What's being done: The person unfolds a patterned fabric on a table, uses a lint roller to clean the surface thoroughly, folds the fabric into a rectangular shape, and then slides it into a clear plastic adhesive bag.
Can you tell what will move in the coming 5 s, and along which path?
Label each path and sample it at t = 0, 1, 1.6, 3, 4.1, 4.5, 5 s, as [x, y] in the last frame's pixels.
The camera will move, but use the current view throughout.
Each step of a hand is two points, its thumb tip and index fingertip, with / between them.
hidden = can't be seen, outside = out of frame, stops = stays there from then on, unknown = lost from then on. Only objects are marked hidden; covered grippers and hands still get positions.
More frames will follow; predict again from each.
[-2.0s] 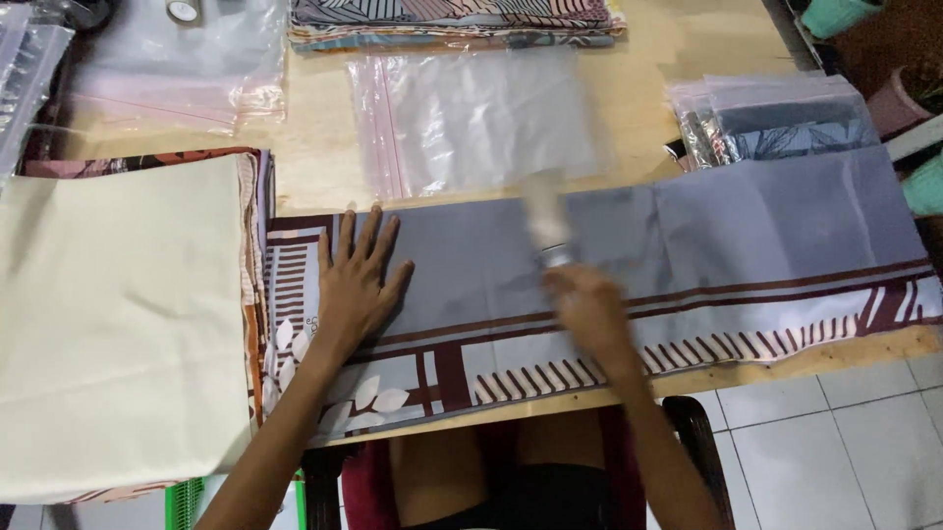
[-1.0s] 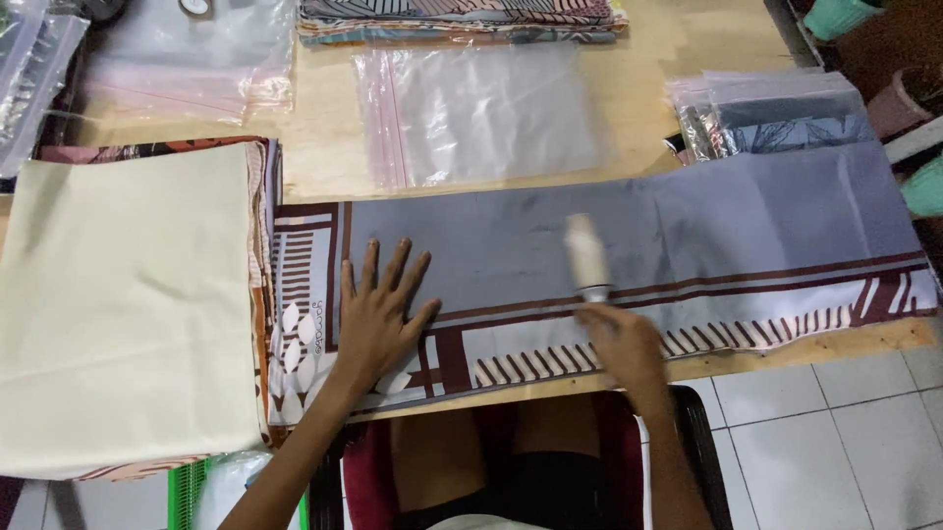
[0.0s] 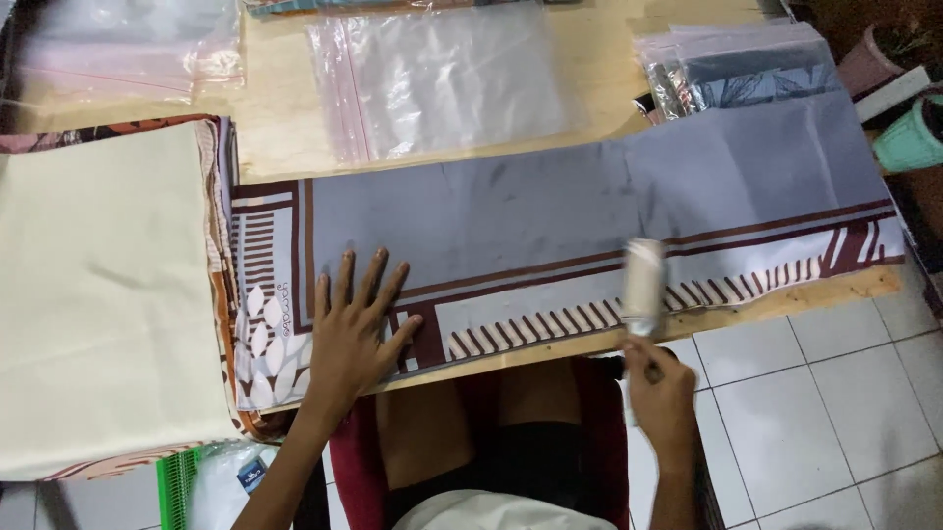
lint roller with white handle: [641, 297] [390, 309] [311, 174] [328, 420] [516, 348] [648, 330] [534, 247]
left hand: [420, 321]/[405, 261] [387, 401]/[370, 348] [386, 406]/[357, 351] [303, 205]/[307, 207] [375, 358]/[345, 289] [375, 363]/[347, 288] [428, 245]/[408, 194]
right hand: [626, 352]/[620, 338] [437, 330]/[434, 296] [360, 189]/[351, 173] [380, 417]/[371, 396] [524, 402]/[514, 402] [645, 372]/[633, 369] [543, 300]/[557, 278]

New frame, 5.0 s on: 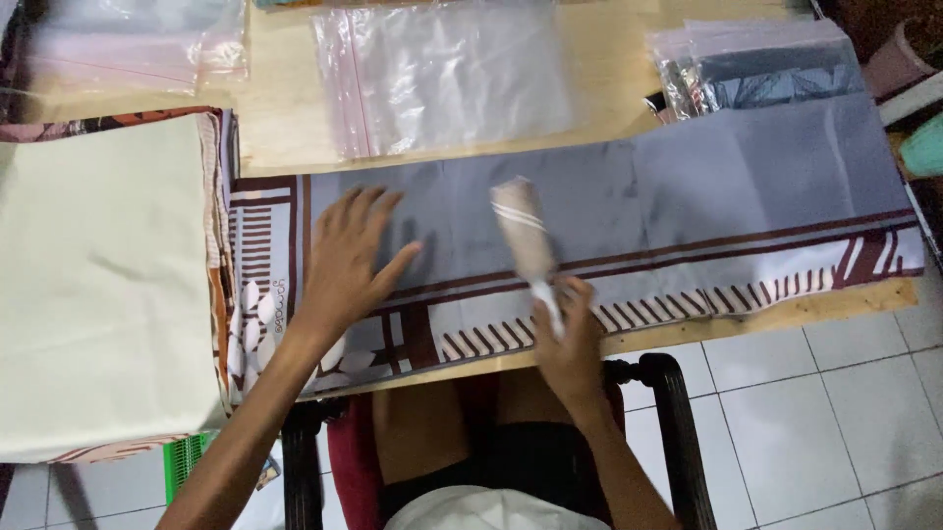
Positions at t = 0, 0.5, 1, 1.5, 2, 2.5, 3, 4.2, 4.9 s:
lint roller with white handle: [530, 250] [548, 181] [467, 211] [613, 169] [628, 201] [517, 264] [527, 300] [681, 307] [591, 164]
left hand: [421, 246]/[402, 194] [433, 207]/[419, 162] [436, 209]/[420, 159] [439, 211]/[420, 158] [437, 209]/[420, 158] [434, 212]/[414, 154] [443, 248]/[439, 198] [463, 308]/[451, 249] [436, 215]/[425, 167]
right hand: [537, 304]/[553, 282] [553, 236]/[539, 230] [489, 267]/[471, 258] [607, 222]/[592, 218] [617, 258]/[607, 252] [521, 327]/[518, 309] [538, 369]/[519, 358] [667, 360]/[650, 353] [591, 216]/[578, 210]

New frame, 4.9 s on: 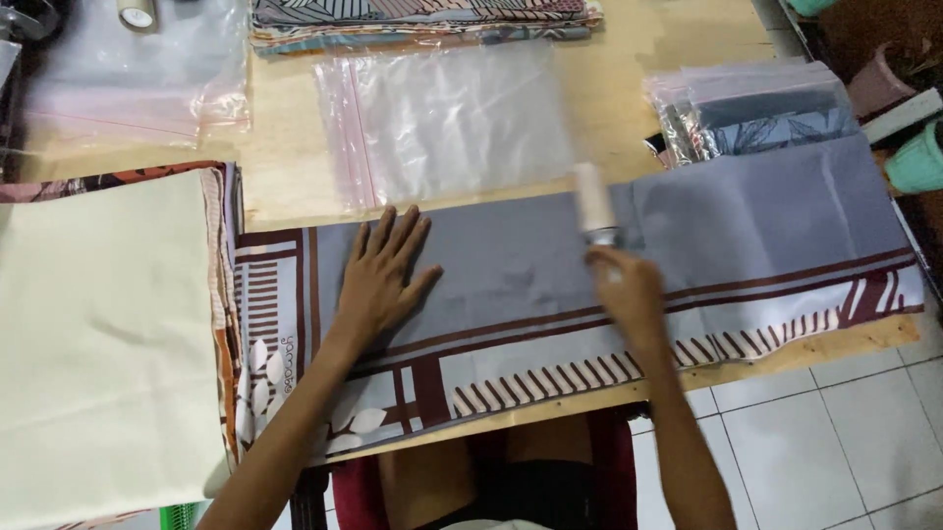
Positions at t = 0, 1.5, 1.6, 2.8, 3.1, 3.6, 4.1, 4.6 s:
lint roller with white handle: [595, 213] [496, 233] [490, 232] [503, 252] [498, 251] [490, 249] [495, 424] [527, 378]
right hand: [598, 264]/[583, 258] [512, 285]/[498, 280] [507, 282]/[494, 277] [515, 300]/[502, 296] [524, 295]/[524, 274] [532, 271]/[525, 252] [546, 445]/[537, 417] [551, 446]/[540, 458]

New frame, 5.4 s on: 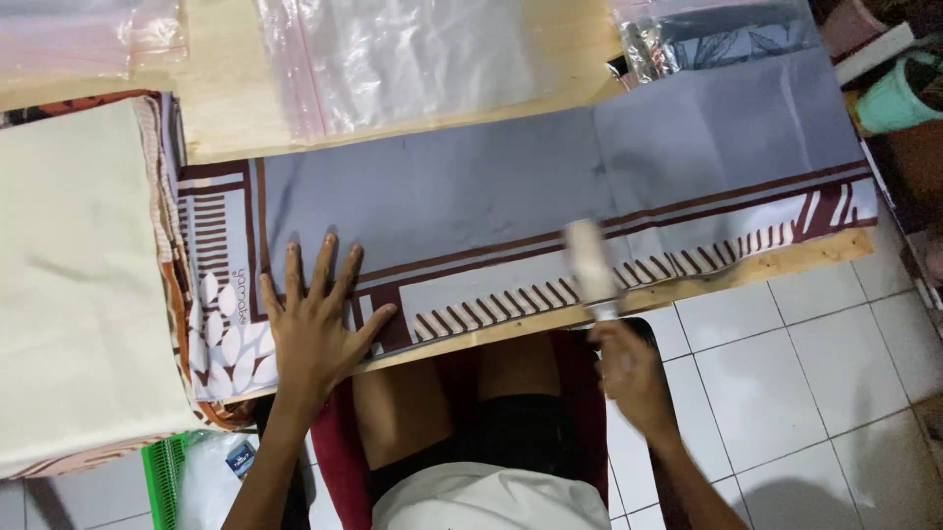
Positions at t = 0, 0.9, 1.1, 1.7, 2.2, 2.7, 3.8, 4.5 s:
lint roller with white handle: [592, 277] [447, 171] [549, 137] [476, 156] [478, 148] [602, 117] [472, 165] [481, 158]
left hand: [395, 310]/[359, 244] [409, 190]/[400, 140] [413, 192]/[397, 141] stops
right hand: [602, 345]/[587, 341] [482, 223]/[466, 217] [557, 195]/[541, 190] [498, 219]/[477, 210] [502, 209]/[483, 202] [590, 170]/[576, 170] [495, 226]/[480, 223] [495, 220]/[479, 214]

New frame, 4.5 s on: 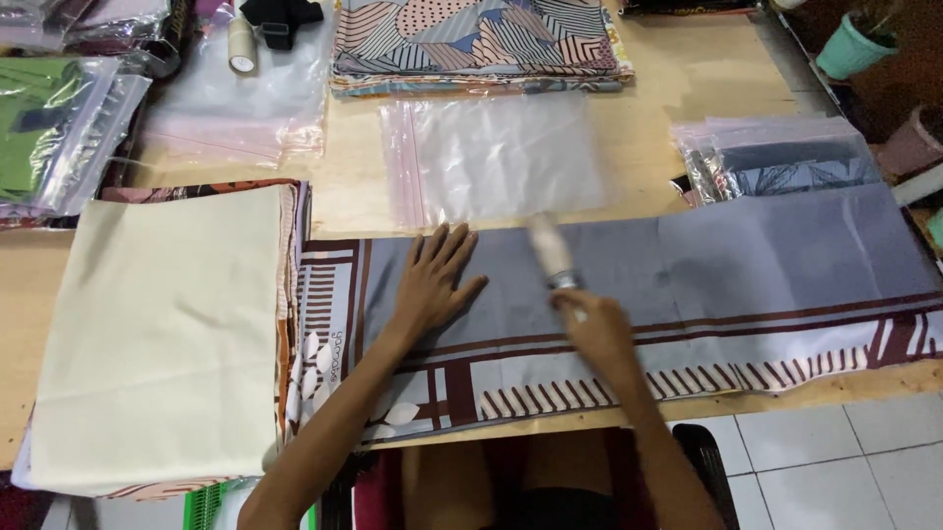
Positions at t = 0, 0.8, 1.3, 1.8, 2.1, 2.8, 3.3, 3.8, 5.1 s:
lint roller with white handle: [554, 258] [586, 303] [524, 389] [663, 380] [558, 397] [533, 277] [655, 238] [662, 246] [399, 311]
left hand: [487, 279]/[476, 235] [495, 351]/[484, 300] [495, 380]/[485, 325] [496, 380]/[484, 324] [497, 381]/[486, 326] [502, 284]/[493, 251] [494, 276]/[487, 240] [495, 276]/[487, 242] [448, 425]/[451, 369]
right hand: [563, 313]/[548, 307] [586, 364]/[578, 357] [538, 454]/[524, 448] [645, 442]/[632, 428] [568, 467]/[553, 455] [547, 329]/[535, 323] [650, 284]/[635, 279] [658, 292]/[642, 286] [448, 307]/[426, 291]

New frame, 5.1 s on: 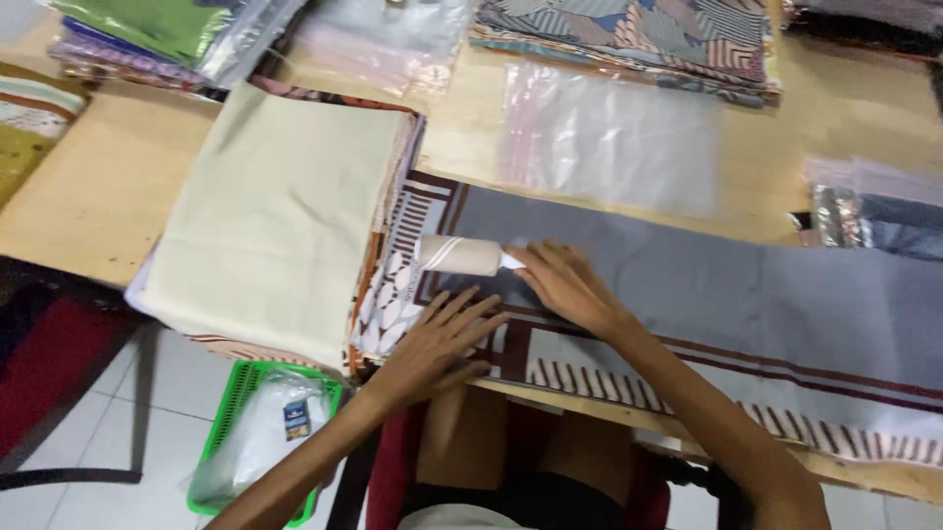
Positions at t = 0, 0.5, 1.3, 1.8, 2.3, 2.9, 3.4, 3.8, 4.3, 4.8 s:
lint roller with white handle: [474, 258] [457, 165] [445, 208] [415, 333] [443, 345] [687, 414] [652, 396] [800, 425] [637, 307] [656, 307]
left hand: [493, 374]/[511, 323] [479, 364]/[493, 313] [414, 178]/[421, 171] [457, 212]/[452, 209] [416, 276]/[429, 265] [442, 299]/[440, 261] [456, 319]/[456, 261] [473, 304]/[464, 260] [564, 309]/[569, 254] [566, 309]/[570, 255]
right hand: [521, 268]/[505, 247] [490, 192]/[491, 178] [482, 229]/[479, 217] [463, 345]/[456, 330] [440, 397]/[432, 405] [672, 457]/[649, 457] [652, 448]/[632, 449] [773, 469]/[748, 455] [630, 361]/[640, 343] [651, 359]/[660, 344]

